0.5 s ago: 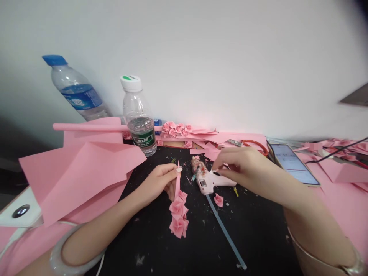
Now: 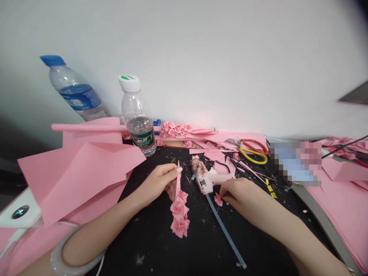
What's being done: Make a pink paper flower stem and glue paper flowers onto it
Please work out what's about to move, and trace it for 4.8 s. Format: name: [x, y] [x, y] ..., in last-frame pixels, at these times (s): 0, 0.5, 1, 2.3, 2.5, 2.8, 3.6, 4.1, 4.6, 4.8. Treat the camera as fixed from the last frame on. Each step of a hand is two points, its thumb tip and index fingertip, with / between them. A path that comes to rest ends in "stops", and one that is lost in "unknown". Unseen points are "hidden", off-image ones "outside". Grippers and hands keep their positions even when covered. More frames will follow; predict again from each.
pink paper stem with flower cluster: [179, 205] [187, 202] [189, 190] [188, 192] [187, 190] [187, 189] [187, 189] [187, 189] [183, 189] [183, 188]
small pink paper flower: [219, 199] [206, 176] [183, 179] [179, 180] [179, 179] [179, 179] [179, 179] [179, 179] [176, 179] [176, 179]
left hand: [184, 169]/[175, 181] [186, 168]/[178, 179] [181, 165]/[175, 174] stops
right hand: [228, 194]/[222, 201] [219, 174]/[217, 180] [195, 173]/[194, 180] [194, 176]/[193, 183] [201, 171]/[196, 177] [197, 178]/[191, 184] [196, 178]/[192, 185] [201, 176]/[200, 185] [247, 148]/[244, 152] [258, 144]/[253, 146]

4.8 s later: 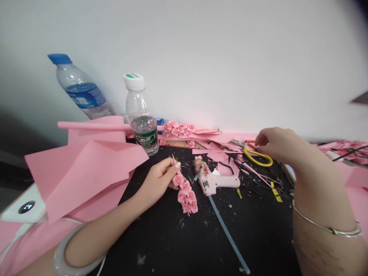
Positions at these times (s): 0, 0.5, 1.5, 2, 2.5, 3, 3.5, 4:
small pink paper flower: [178, 179] [187, 184] [189, 184] [190, 185] hidden hidden hidden hidden
pale pink hot glue gun: [210, 181] [210, 181] [210, 181] [216, 180] [226, 183] stops
left hand: [182, 164]/[177, 174] [187, 172]/[189, 167] [189, 174]/[188, 171] [190, 177]/[191, 170] [194, 182]/[193, 170] stops
right hand: [263, 146]/[258, 148] [254, 144]/[255, 147] [232, 181]/[223, 174] [227, 186]/[216, 169] [220, 192]/[224, 193] [221, 191]/[227, 193] stops

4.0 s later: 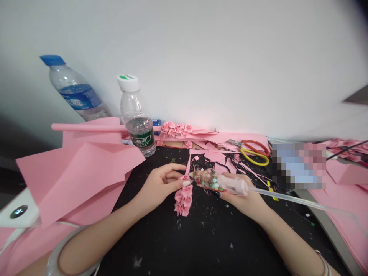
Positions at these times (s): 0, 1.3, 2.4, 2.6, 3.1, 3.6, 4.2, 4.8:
pink paper stem with flower cluster: [185, 192] [184, 193] [179, 185] [178, 184] [178, 189] [178, 189] [180, 188] [185, 196]
small pink paper flower: [159, 143] [159, 143] [159, 143] [159, 143] hidden hidden [200, 158] [197, 173]
pale pink hot glue gun: [220, 182] [221, 183] [209, 187] stops
left hand: [189, 182]/[188, 170] [189, 184]/[188, 171] [183, 171]/[180, 164] [183, 170]/[179, 164] [185, 173]/[182, 167] [185, 173]/[182, 167] [185, 173]/[182, 166] [186, 179]/[188, 175]
right hand: [218, 191]/[223, 194] [218, 191]/[225, 192] [218, 164]/[207, 160] [199, 138]/[192, 140] [160, 141]/[161, 144] [164, 136]/[163, 143] [209, 163]/[208, 164] [209, 184]/[199, 178]

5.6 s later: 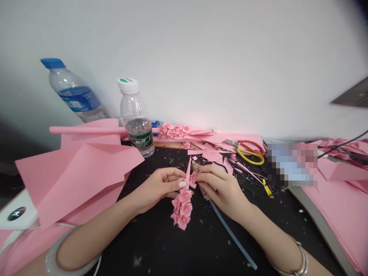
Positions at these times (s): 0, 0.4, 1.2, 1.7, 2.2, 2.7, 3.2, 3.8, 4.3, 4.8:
pink paper stem with flower cluster: [184, 199] [182, 191] [187, 198] [187, 200] [186, 200] [186, 200] [186, 200] [186, 200] [186, 200] [181, 189]
small pink paper flower: [193, 179] [200, 170] [192, 176] [191, 178] [191, 179] [191, 179] [191, 179] [190, 179] [190, 178] [185, 167]
left hand: [189, 184]/[189, 180] [185, 178]/[185, 172] [191, 187]/[191, 175] [192, 188]/[192, 177] [191, 190]/[191, 180] [191, 189]/[191, 179] [190, 189]/[191, 179] [190, 188]/[191, 179] [190, 187]/[191, 178] [184, 175]/[183, 168]
right hand: [203, 182]/[194, 181] [210, 173]/[205, 171] [203, 180]/[198, 179] [200, 182]/[197, 183] [200, 184]/[195, 185] [199, 184]/[195, 185] [199, 183]/[195, 186] [199, 183]/[196, 186] [198, 182]/[194, 182] [217, 171]/[208, 167]

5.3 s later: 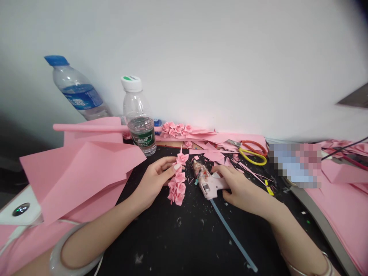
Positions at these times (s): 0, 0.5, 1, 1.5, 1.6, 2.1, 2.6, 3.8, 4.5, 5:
pink paper stem with flower cluster: [178, 181] [177, 182] [178, 182] [182, 196] [184, 199] [186, 206] [186, 208] [186, 208] [183, 203] [182, 179]
small pink paper flower: [182, 159] [179, 163] [182, 163] [190, 174] [193, 177] [194, 183] [194, 184] [194, 184] [194, 181] [178, 159]
pale pink hot glue gun: [209, 183] [215, 175] [215, 175] [210, 179] stops
left hand: [180, 166]/[180, 160] [178, 162]/[181, 160] [182, 169]/[183, 162] [191, 181]/[193, 171] [194, 187]/[196, 175] [196, 194]/[198, 184] [197, 195]/[198, 187] [197, 195]/[198, 187] [195, 188]/[195, 179] [182, 166]/[182, 157]
right hand: [231, 190]/[213, 175] [232, 181]/[218, 168] [227, 181]/[214, 167] [219, 181]/[211, 171] [211, 187]/[204, 179] [203, 188]/[200, 191] [202, 189]/[198, 194] [203, 190]/[199, 194] [205, 186]/[199, 186] [200, 199]/[200, 180]

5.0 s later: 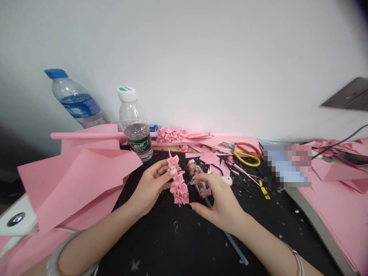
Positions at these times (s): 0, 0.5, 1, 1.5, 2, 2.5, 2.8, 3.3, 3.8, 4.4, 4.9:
pink paper stem with flower cluster: [178, 182] [182, 180] [183, 176] [183, 177] [187, 178] [241, 141] [247, 138] [233, 138] [236, 138] stops
small pink paper flower: [173, 163] [170, 164] [170, 163] [169, 163] [174, 166] [234, 125] [235, 130] hidden hidden hidden hidden
left hand: [177, 169]/[177, 160] [178, 173]/[179, 165] [188, 186]/[187, 174] [187, 186]/[186, 175] [192, 195]/[191, 177] [181, 175]/[178, 169] [180, 174]/[178, 170] [178, 175]/[176, 172] [172, 177]/[178, 173] [144, 161]/[148, 158] [110, 148]/[111, 137]
right hand: [195, 201]/[194, 182] [192, 198]/[190, 180] [195, 191]/[191, 176] [194, 192]/[191, 174] [197, 189]/[194, 174] [244, 154]/[251, 142] [253, 143]/[252, 138] [246, 140]/[241, 133] [251, 148]/[246, 142] [249, 159]/[243, 153] [248, 161]/[242, 154]

